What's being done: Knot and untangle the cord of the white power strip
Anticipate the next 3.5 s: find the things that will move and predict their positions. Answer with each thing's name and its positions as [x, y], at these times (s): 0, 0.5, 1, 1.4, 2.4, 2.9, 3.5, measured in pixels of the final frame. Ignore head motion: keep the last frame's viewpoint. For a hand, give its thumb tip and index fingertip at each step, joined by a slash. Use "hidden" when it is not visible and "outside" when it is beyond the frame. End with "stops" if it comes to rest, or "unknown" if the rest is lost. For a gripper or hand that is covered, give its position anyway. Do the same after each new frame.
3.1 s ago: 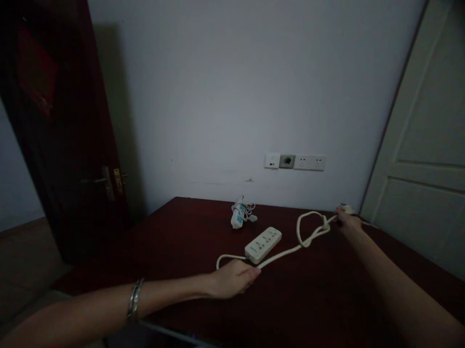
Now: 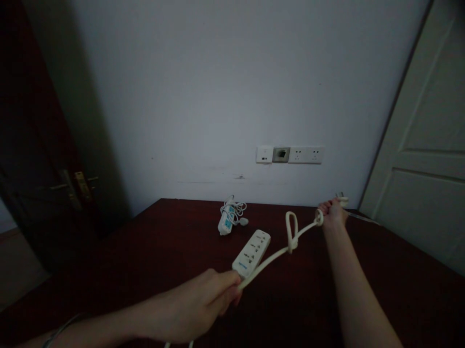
left hand: [242, 289]/[234, 315] [231, 326]/[222, 344] [219, 254]/[214, 272] [219, 204]/[207, 214] [229, 206]/[238, 192] [266, 225]/[268, 220] [249, 211]/[251, 203]

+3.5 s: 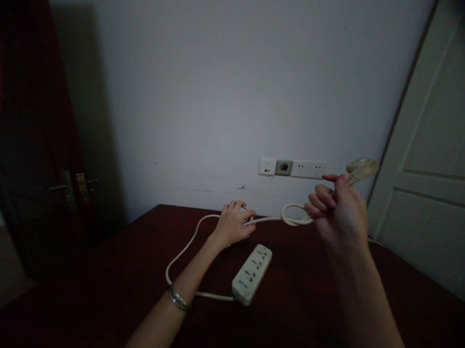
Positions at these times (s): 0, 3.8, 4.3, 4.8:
left hand: [254, 225]/[255, 217] [227, 226]/[229, 226] [223, 225]/[220, 230] [212, 239]/[211, 241]

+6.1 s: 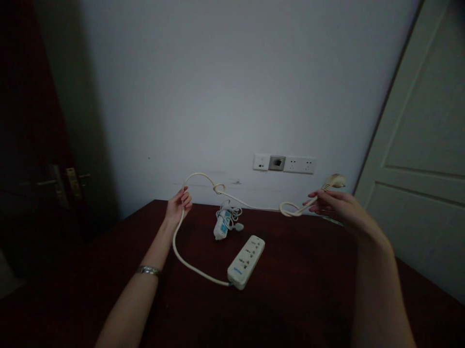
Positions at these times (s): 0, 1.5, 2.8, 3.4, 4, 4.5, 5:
left hand: [185, 190]/[187, 189] [247, 230]/[250, 235] [232, 200]/[230, 207] [229, 200]/[227, 206] [228, 202]/[227, 210] [228, 203]/[229, 211] [238, 207]/[238, 216]
right hand: [315, 194]/[309, 196] [275, 180]/[271, 183] [247, 214]/[248, 224] [245, 204]/[244, 200] [239, 215]/[233, 205] [242, 211]/[235, 206] [263, 191]/[257, 196]

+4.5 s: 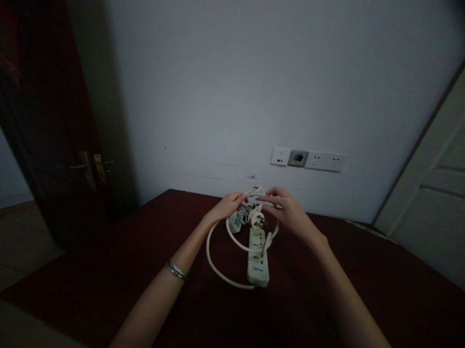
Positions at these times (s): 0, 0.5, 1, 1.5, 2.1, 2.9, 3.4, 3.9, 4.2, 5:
white power strip with long cord: [258, 257] [258, 257] [258, 258] [261, 266] [258, 262] [260, 260] [261, 260] [261, 264] [260, 268] [260, 270]
left hand: [247, 197]/[246, 205] [257, 202]/[257, 211] [273, 211]/[270, 220] [285, 233]/[278, 240] [268, 239]/[261, 247] [283, 220]/[276, 221] [269, 204]/[278, 217] [295, 238]/[297, 243] [295, 242]/[293, 257] [297, 246]/[291, 261]
right hand: [263, 206]/[255, 200] [286, 186]/[278, 191] [294, 192]/[291, 199] [302, 201]/[302, 208] [297, 199]/[296, 205] [290, 182]/[285, 194] [305, 180]/[293, 188] [322, 178]/[314, 188] [323, 190]/[320, 197] [326, 202]/[328, 206]

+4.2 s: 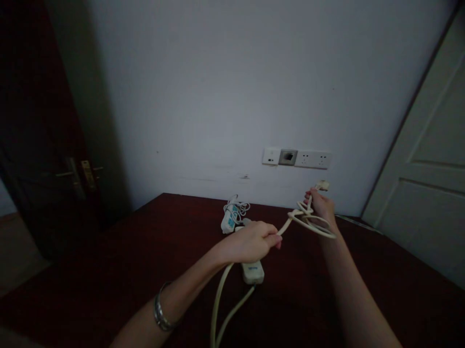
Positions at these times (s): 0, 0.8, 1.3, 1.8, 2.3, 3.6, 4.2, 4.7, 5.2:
white power strip with long cord: [252, 267] [252, 269] [249, 256] [249, 255] [248, 255] [246, 259] [243, 257] [242, 254] [238, 251]
left hand: [281, 239]/[280, 253] [282, 242]/[277, 256] [230, 200]/[231, 205] [237, 233]/[238, 235] [226, 238]/[234, 235] [251, 213]/[256, 223] [249, 228]/[255, 227] [251, 215]/[250, 216] [244, 215]/[244, 198]
right hand: [310, 187]/[307, 194] [314, 198]/[316, 202] [310, 187]/[309, 191] [368, 176]/[367, 180] [369, 176]/[366, 180] [258, 186]/[260, 191] [261, 187]/[255, 201] [264, 225]/[267, 226] [269, 205]/[275, 208]

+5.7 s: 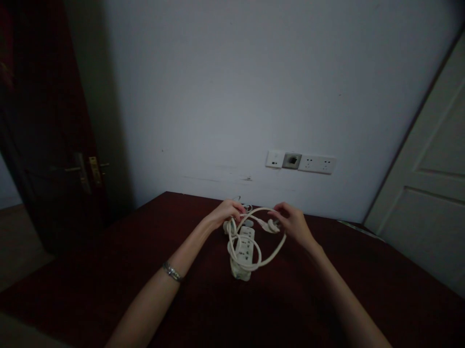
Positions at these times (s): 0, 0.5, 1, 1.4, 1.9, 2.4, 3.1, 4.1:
left hand: [240, 221]/[247, 217] [241, 218]/[250, 217] [242, 214]/[249, 210] [255, 217]/[260, 210] [254, 219]/[250, 216] [249, 236]/[256, 219] [270, 233]/[260, 222] [265, 226]/[269, 221]
right hand: [272, 211]/[274, 213] [265, 216]/[262, 208] [265, 214]/[260, 209] [267, 209]/[261, 206] [272, 206]/[266, 204] [276, 205]/[272, 206] [274, 201]/[276, 208] [270, 209]/[272, 206]

